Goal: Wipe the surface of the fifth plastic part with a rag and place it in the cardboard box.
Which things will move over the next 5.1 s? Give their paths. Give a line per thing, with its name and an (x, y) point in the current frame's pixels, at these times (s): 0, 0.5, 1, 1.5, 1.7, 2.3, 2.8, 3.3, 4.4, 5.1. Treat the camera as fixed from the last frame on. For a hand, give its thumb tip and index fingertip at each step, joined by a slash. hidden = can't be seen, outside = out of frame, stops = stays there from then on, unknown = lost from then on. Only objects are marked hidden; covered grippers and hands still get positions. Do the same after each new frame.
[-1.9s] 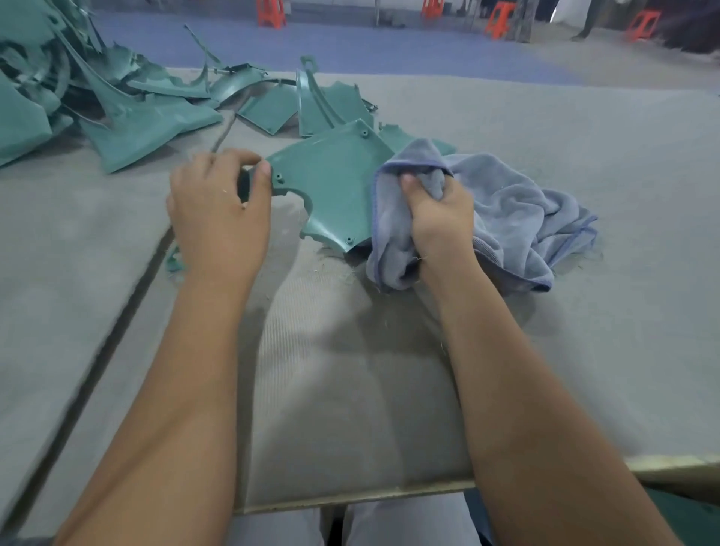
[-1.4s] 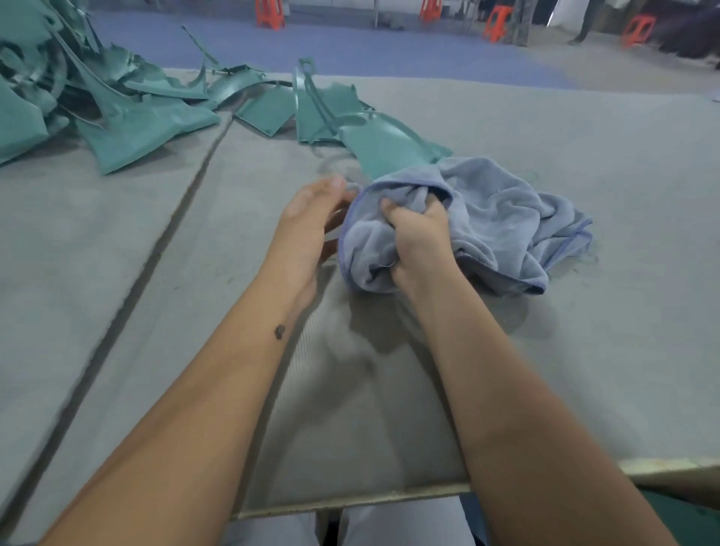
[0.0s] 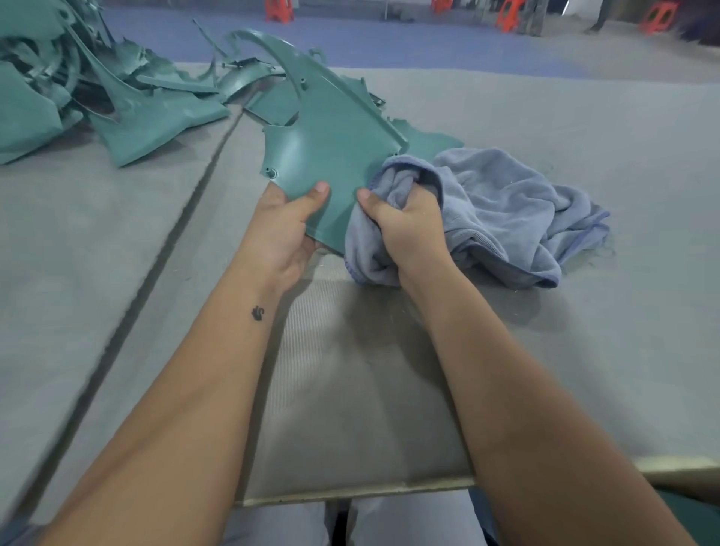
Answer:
teal plastic part with long curved arm: (326, 152) (340, 193) (327, 210) (317, 191) (307, 171) (311, 174) (316, 195) (335, 212) (350, 155) (315, 148)
blue-grey rag: (489, 220) (498, 218) (485, 215) (492, 216) (474, 218) (472, 220) (481, 219) (485, 214) (495, 217) (493, 218)
left hand: (326, 185)/(328, 161) (319, 211)/(324, 185) (320, 197)/(330, 190) (294, 185)/(308, 171) (294, 186)/(318, 188) (302, 194)/(321, 184) (295, 189)/(302, 174) (324, 198)/(334, 194) (294, 158)/(322, 175) (324, 190)/(306, 161)
right hand: (364, 188)/(377, 208) (448, 158)/(415, 172) (367, 192)/(375, 174) (412, 175)/(437, 162) (330, 234)/(324, 232) (339, 234)/(337, 236) (390, 183)/(380, 162) (383, 170)/(383, 175) (428, 172)/(420, 178) (411, 183)/(400, 183)

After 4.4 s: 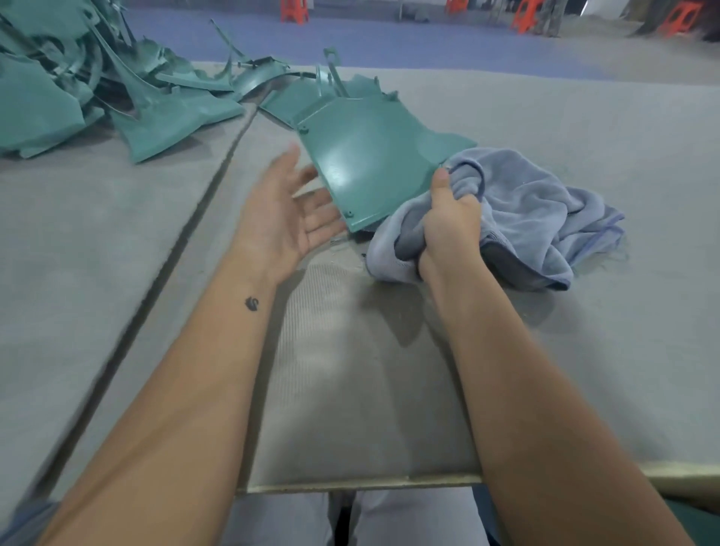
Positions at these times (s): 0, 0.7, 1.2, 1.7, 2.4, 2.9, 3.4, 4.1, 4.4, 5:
teal plastic part with long curved arm: (362, 152) (327, 145) (323, 153) (323, 176) (332, 159) (364, 150) (352, 120) (335, 216) (329, 252) (344, 213)
blue-grey rag: (506, 217) (504, 218) (511, 215) (528, 213) (501, 215) (503, 216) (499, 214) (488, 216) (477, 218) (497, 212)
left hand: (306, 154)/(334, 172) (335, 186)/(318, 157) (337, 207)/(347, 188) (330, 230)/(344, 212) (362, 196)/(369, 189) (373, 233)/(362, 157) (321, 169)/(323, 142) (315, 168)/(328, 165) (287, 163)/(333, 171) (320, 149)/(354, 137)
right hand: (440, 170)/(431, 177) (422, 181)/(411, 181) (447, 163)/(432, 179) (484, 177)/(466, 189) (419, 156)/(405, 175) (420, 165)/(408, 173) (420, 172)/(416, 160) (352, 206)/(354, 194) (317, 224)/(328, 241) (355, 161)/(376, 128)

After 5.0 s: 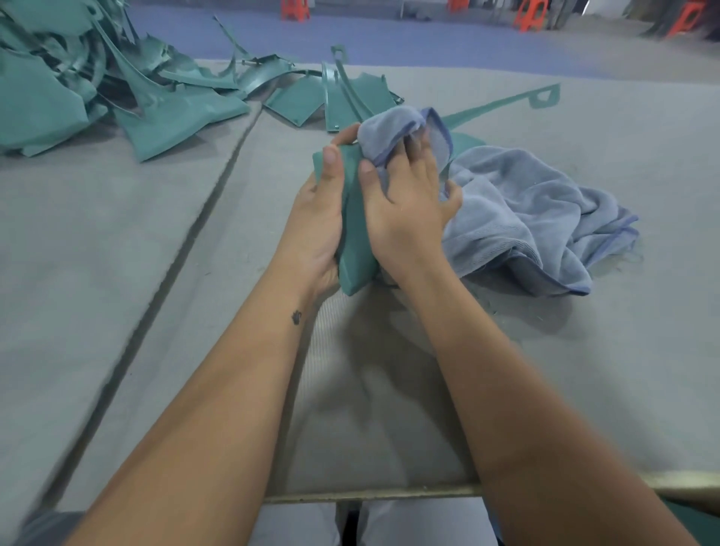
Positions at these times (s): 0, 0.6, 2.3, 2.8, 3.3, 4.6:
teal plastic part with long curved arm: (356, 214) (293, 178) (296, 149) (339, 136) (346, 174) (382, 177)
blue-grey rag: (512, 214) (495, 224) (521, 221) (522, 218) (523, 215) (522, 249)
left hand: (332, 148)/(366, 137) (276, 165)/(291, 150) (302, 185)/(299, 177) (347, 204)/(354, 200) (363, 203)/(372, 192) (329, 170)/(329, 170)
right hand: (367, 160)/(388, 127) (315, 217)/(307, 227) (426, 203)/(415, 211) unknown

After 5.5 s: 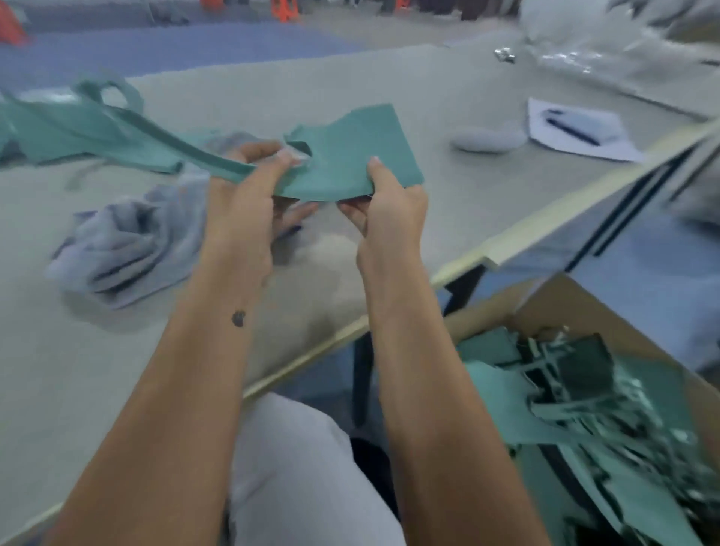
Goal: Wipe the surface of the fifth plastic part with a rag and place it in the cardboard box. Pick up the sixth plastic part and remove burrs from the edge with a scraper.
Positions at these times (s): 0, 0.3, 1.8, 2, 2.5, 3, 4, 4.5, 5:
teal plastic part with long curved arm: (343, 155) (621, 255) hidden hidden hidden hidden hidden hidden hidden
blue-grey rag: (158, 231) (158, 231) (158, 231) (158, 231) (205, 194) (173, 193) (269, 172) stops
teal plastic part with long curved arm: (129, 149) (129, 149) (129, 149) (129, 149) (129, 149) (129, 149) (137, 148) (106, 185) (54, 206)
left hand: (294, 152)/(289, 149) (551, 265)/(570, 260) (406, 186)/(439, 204) (196, 171)/(229, 169) (129, 276)/(104, 264) outside (64, 234)/(83, 229) (47, 231)/(66, 220) (5, 221)/(2, 217)
right hand: (366, 168)/(369, 159) (632, 278)/(619, 268) (448, 196)/(432, 185) (262, 167)/(241, 166) (89, 196)/(86, 206) (9, 251)/(49, 267) (142, 175)/(141, 151) (100, 180)/(137, 169) (70, 198)/(111, 194)

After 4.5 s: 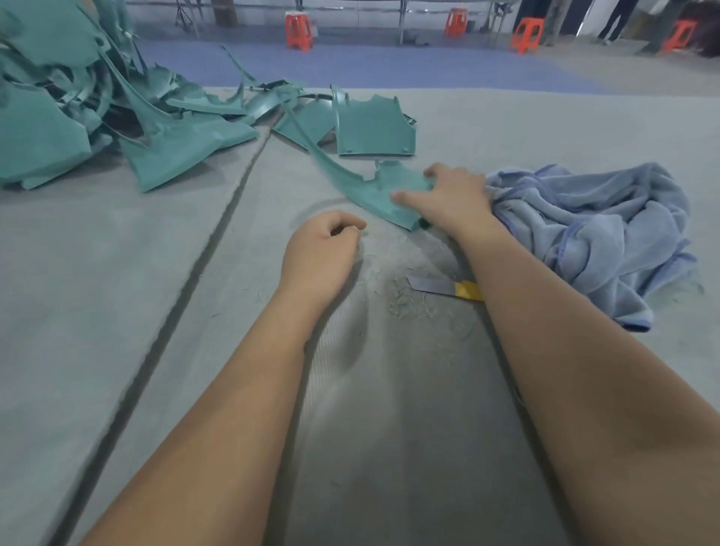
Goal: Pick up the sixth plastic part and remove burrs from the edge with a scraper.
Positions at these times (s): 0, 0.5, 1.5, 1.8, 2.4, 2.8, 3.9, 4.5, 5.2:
teal plastic part with long curved arm: (390, 191) (357, 204) (300, 188) (277, 221) (311, 247) (358, 193) (389, 138) (341, 135) (358, 131)
scraper blade with yellow handle: (454, 289) (454, 289) (452, 201) (478, 185) (446, 202) (470, 186) (412, 219) (394, 218) (368, 252)
left hand: (350, 229)/(368, 224) (327, 211)/(325, 205) (238, 142)/(262, 194) (176, 164)/(214, 193) (284, 211)/(245, 171) (335, 188)/(353, 189) (374, 222)/(378, 257) (348, 213)/(360, 240) (364, 202)/(368, 245)
right hand: (397, 188)/(423, 184) (380, 203)/(403, 206) (453, 214)/(454, 217) (472, 178)/(476, 187) (450, 232)/(424, 212) (480, 184)/(471, 187) (416, 195)/(387, 226) (402, 193)/(367, 232) (368, 234)/(378, 265)

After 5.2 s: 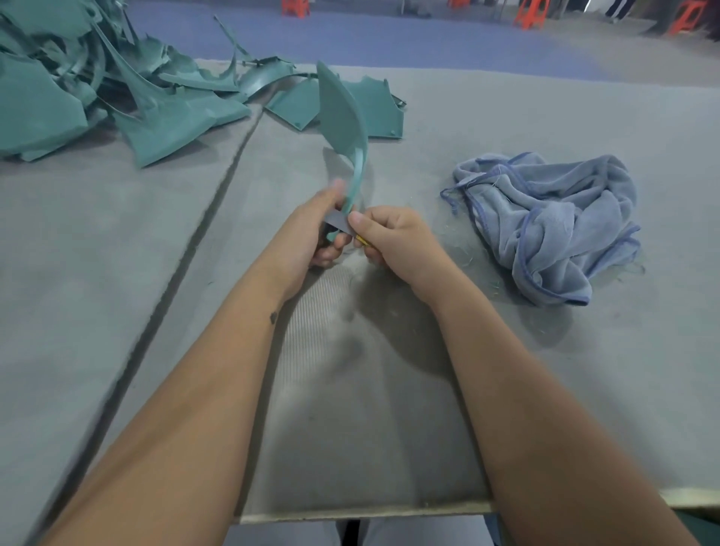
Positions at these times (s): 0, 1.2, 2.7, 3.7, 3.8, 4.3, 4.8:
teal plastic part with long curved arm: (342, 118) (334, 117) (351, 122) (371, 150) (403, 154) (417, 156) (416, 159)
scraper blade with yellow handle: (350, 230) (350, 210) (353, 216) (349, 203) (340, 207) (334, 207) (347, 197)
left hand: (346, 185)/(350, 223) (372, 216)/(350, 218) (379, 221)/(365, 228) (349, 208)/(357, 197) (357, 211)/(366, 198) (359, 209)/(373, 195) (369, 200)/(373, 203)
right hand: (350, 213)/(359, 241) (361, 213)/(372, 238) (367, 209)/(367, 233) (361, 207)/(366, 230) (357, 211)/(366, 235) (360, 210)/(369, 238) (368, 200)/(374, 230)

